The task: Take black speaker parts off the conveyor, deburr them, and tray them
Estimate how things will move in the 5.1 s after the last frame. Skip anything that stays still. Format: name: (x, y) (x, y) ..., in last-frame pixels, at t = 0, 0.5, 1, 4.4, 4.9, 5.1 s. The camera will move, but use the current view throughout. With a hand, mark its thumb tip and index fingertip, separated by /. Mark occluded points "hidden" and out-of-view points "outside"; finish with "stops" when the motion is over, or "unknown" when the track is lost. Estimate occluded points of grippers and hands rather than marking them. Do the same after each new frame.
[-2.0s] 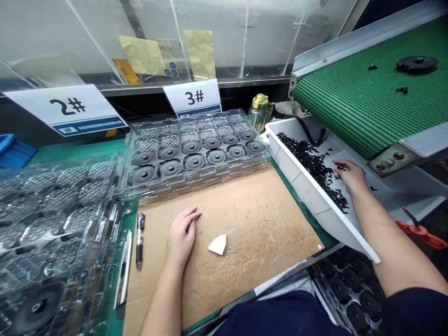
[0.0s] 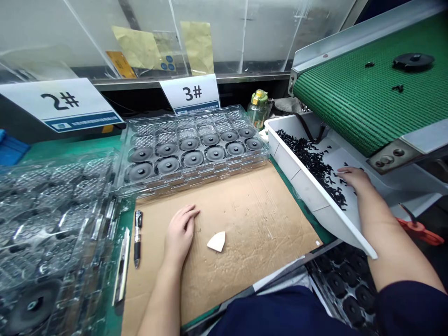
black round speaker part: (413, 62) (413, 62) (413, 62) hidden (202, 224) (227, 239)
right hand: (334, 171)/(335, 171) (327, 165)/(325, 166) (325, 168)/(324, 169) unknown

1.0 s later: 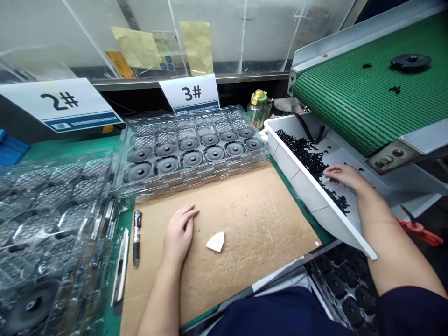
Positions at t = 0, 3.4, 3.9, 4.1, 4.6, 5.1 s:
black round speaker part: (410, 63) hidden (198, 223) (224, 239) (219, 318) (211, 302)

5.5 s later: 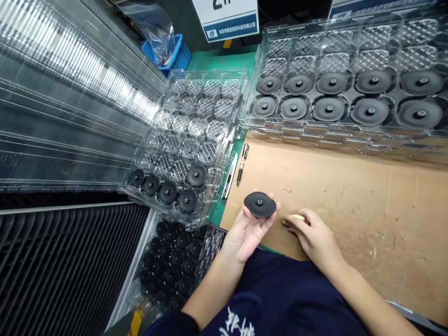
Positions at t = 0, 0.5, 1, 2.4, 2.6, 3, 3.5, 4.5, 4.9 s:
white wedge-shaped sponge: (297, 218) hidden hidden hidden (334, 183) (330, 202) hidden hidden (318, 222)
black round speaker part: (260, 204) (290, 206) (307, 224) (318, 211) (314, 212) (306, 197) (310, 201) (313, 214) (313, 218)
left hand: (248, 206)/(258, 191) (291, 219)/(288, 194) (312, 228)/(303, 198) (324, 235)/(316, 209) (311, 217)/(308, 190) (298, 194)/(299, 176) (315, 216)/(307, 187) unknown
right hand: (294, 225)/(283, 220) (297, 220)/(284, 209) (312, 228)/(298, 214) (340, 228)/(310, 214) (344, 191)/(333, 181) (339, 206)/(329, 194) (331, 221)/(315, 200) (342, 218)/(314, 210) (325, 219)/(316, 212)

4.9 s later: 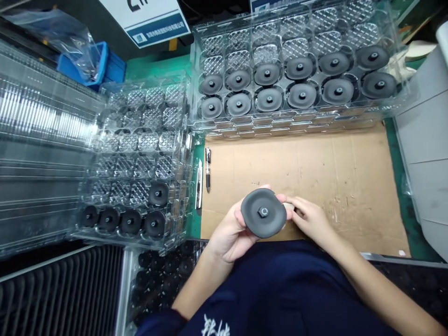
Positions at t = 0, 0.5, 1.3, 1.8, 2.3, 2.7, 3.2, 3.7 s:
white wedge-shaped sponge: (288, 206) (287, 193) (282, 208) (271, 222) (275, 205) (277, 195) (278, 186) (288, 187)
black round speaker part: (263, 213) (275, 215) (260, 193) (259, 196) (271, 196) (278, 225) (255, 227) (262, 219)
left hand: (245, 214)/(267, 192) (271, 209)/(279, 198) (246, 196)/(256, 173) (269, 204)/(260, 178) (279, 211)/(272, 182) (277, 218)/(279, 207) (239, 228)/(262, 202) (249, 224)/(269, 202)
right hand: (290, 204)/(282, 199) (289, 197)/(270, 194) (286, 202)/(279, 198) (273, 213)/(255, 208) (285, 219)/(266, 203) (291, 212)/(265, 209) (282, 191)/(271, 187) (292, 201)/(277, 189)

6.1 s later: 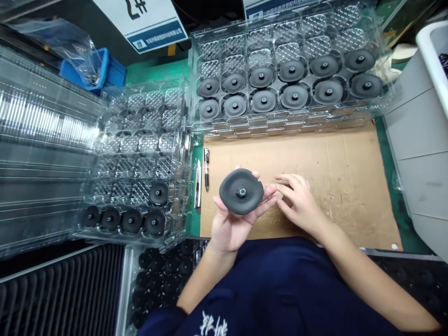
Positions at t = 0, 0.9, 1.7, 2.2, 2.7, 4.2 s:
black round speaker part: (241, 191) (260, 201) (273, 216) (274, 223) (288, 270) outside
left hand: (217, 194)/(239, 171) (272, 219)/(241, 171) (287, 246)/(253, 174) (289, 246)/(258, 194) (297, 276)/(277, 267) (395, 316)/(395, 295)
right hand: (276, 197)/(268, 187) (281, 205)/(285, 199) (291, 227)/(300, 225) (295, 233)/(295, 231) (324, 257)/(315, 253) outside

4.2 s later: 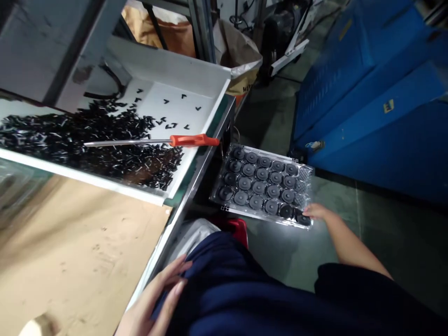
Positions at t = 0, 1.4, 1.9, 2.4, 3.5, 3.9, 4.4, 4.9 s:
white wedge-shaped sponge: (36, 328) (36, 328) (36, 328) (36, 328) outside outside outside outside

